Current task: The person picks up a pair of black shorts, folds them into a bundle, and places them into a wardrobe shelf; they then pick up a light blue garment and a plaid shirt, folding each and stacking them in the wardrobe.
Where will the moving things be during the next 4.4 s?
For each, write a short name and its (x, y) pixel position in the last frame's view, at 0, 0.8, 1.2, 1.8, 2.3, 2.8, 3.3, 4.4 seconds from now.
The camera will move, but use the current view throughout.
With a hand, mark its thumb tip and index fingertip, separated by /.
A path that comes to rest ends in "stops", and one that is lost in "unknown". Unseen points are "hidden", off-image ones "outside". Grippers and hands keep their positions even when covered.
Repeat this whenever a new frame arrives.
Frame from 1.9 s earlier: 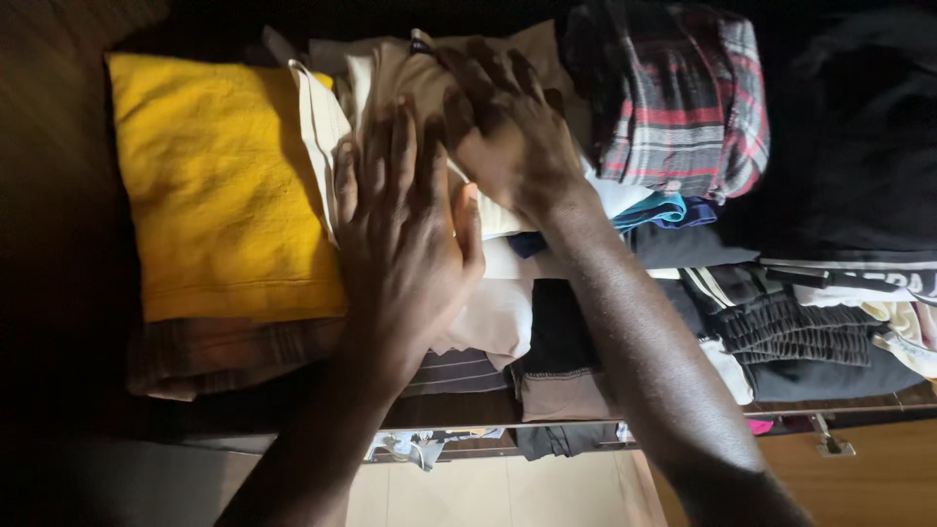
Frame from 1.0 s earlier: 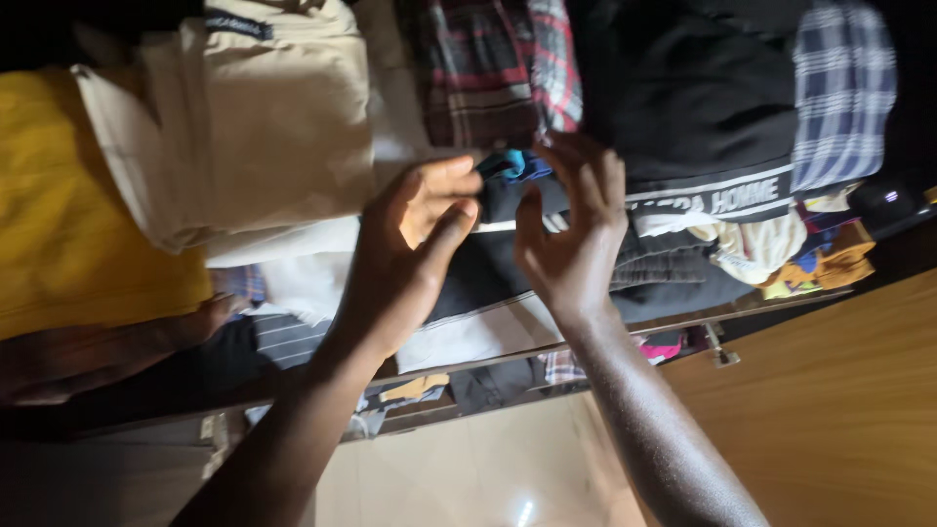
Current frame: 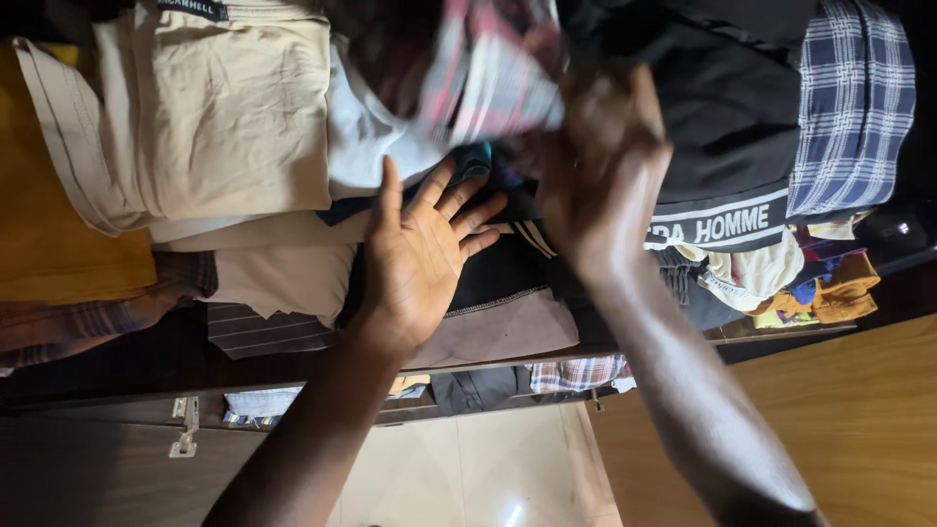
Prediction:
red and grey plaid shirt: (468, 70) (474, 224) (467, 210) stops
black garment with white lettered band: (700, 124) (700, 124) (700, 124) (700, 124) (700, 124) (700, 124) (700, 124) (668, 141)
left hand: (379, 165)/(464, 149) (448, 244)/(345, 175) (467, 236)/(475, 164) (477, 252)/(471, 173) (477, 264)/(477, 183) (591, 321)/(605, 246) (712, 280)/(717, 231) (700, 227)/(718, 104)
right hand: (540, 135)/(537, 71) (467, 272)/(506, 193) (484, 272)/(503, 195) (483, 258)/(515, 187) (485, 268)/(513, 199) (596, 302)/(649, 240) (811, 221)/(876, 175) (780, 133)/(843, 82)

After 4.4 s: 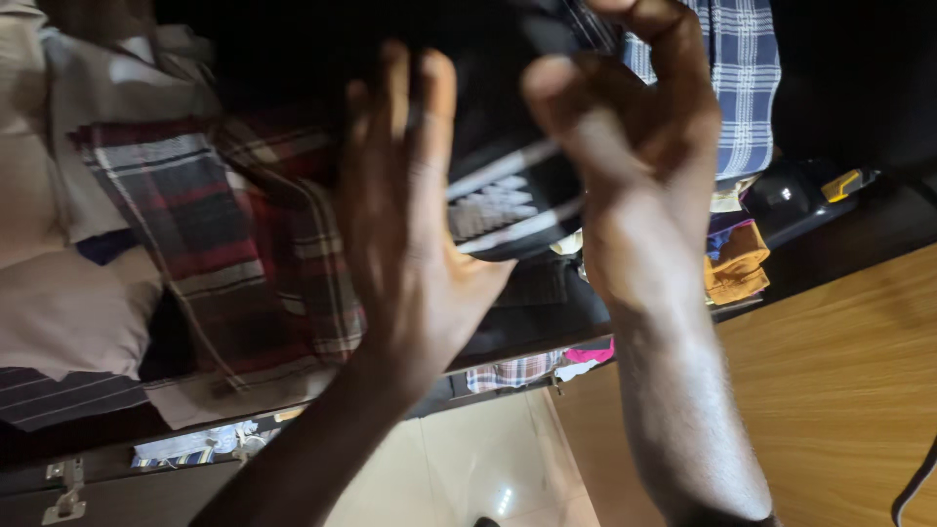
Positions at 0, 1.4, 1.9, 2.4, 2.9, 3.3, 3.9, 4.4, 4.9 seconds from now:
black garment with white lettered band: (476, 124) (289, 84) (268, 72) (244, 92) stops
blue and white plaid shirt: (725, 85) (725, 85) (725, 85) (725, 85) (725, 85) (695, 84) (671, 114) (529, 116) (518, 127)
left hand: (517, 225)/(433, 77) (238, 91)/(189, 12) (299, 143)/(244, 22) (388, 242)/(367, 145) (625, 146)/(573, 68) (673, 85)/(635, 79) (634, 120)/(621, 87) (513, 233)/(519, 135) (527, 117)/(528, 26)
right hand: (539, 107)/(605, 33) (342, 148)/(313, 56) (369, 195)/(337, 84) (408, 254)/(427, 173) (712, 200)/(807, 145) (676, 158)/(786, 102) (736, 152)/(820, 83) (547, 154)/(637, 104) (449, 230)/(544, 144)

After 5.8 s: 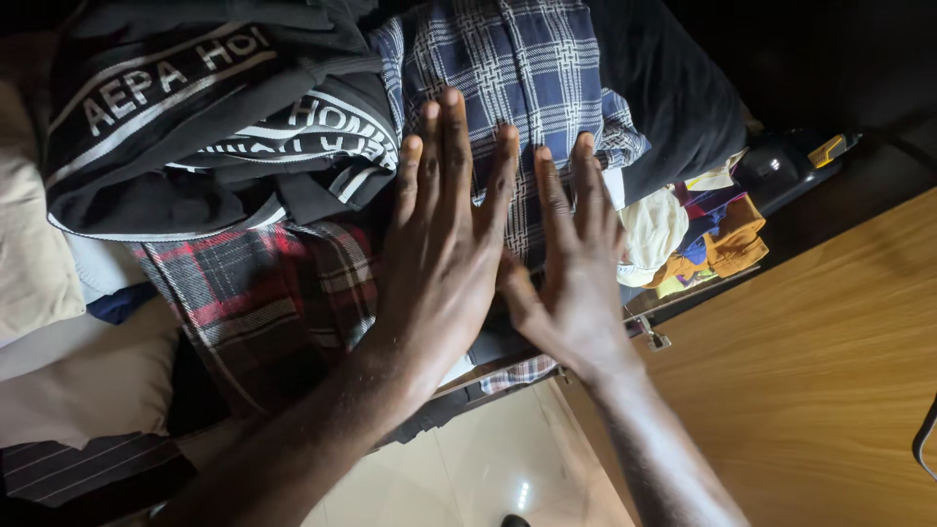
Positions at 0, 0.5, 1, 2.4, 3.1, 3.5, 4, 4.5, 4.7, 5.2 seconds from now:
left hand: (462, 219)/(499, 119) (514, 292)/(468, 131) (510, 291)/(470, 133) (652, 519)/(707, 439) (715, 389)/(733, 307) (718, 311)/(755, 250) (716, 303)/(713, 203) (659, 280)/(709, 205) (668, 287)/(708, 205) (678, 300)/(703, 233)
right hand: (495, 252)/(563, 153) (495, 198)/(547, 107) (500, 196)/(549, 106) (681, 505)/(788, 413) (727, 322)/(791, 244) (722, 293)/(795, 229) (754, 232)/(753, 228) (713, 224)/(718, 231) (715, 225)/(711, 229) (700, 250)/(698, 252)

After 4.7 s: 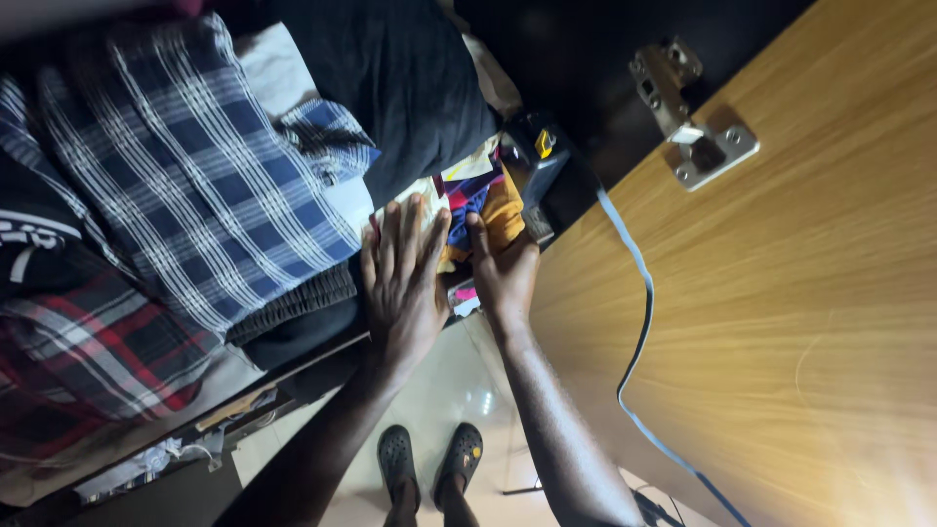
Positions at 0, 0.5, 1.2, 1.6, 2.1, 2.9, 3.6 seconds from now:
blue and white plaid shirt: (198, 179) (198, 179) (198, 179) (198, 179) (198, 179) (205, 213) (168, 220)
left hand: (439, 279)/(441, 209) (445, 291)/(441, 236) (439, 360)/(434, 298) (378, 392)/(375, 338) (273, 367)/(255, 337) (254, 333)/(273, 351) (231, 267)/(157, 204)
right hand: (473, 217)/(482, 215) (466, 240)/(474, 238) (449, 317)/(476, 264) (422, 338)/(443, 281) (346, 329)/(349, 282) (325, 262)/(334, 231) (312, 285)/(352, 236)

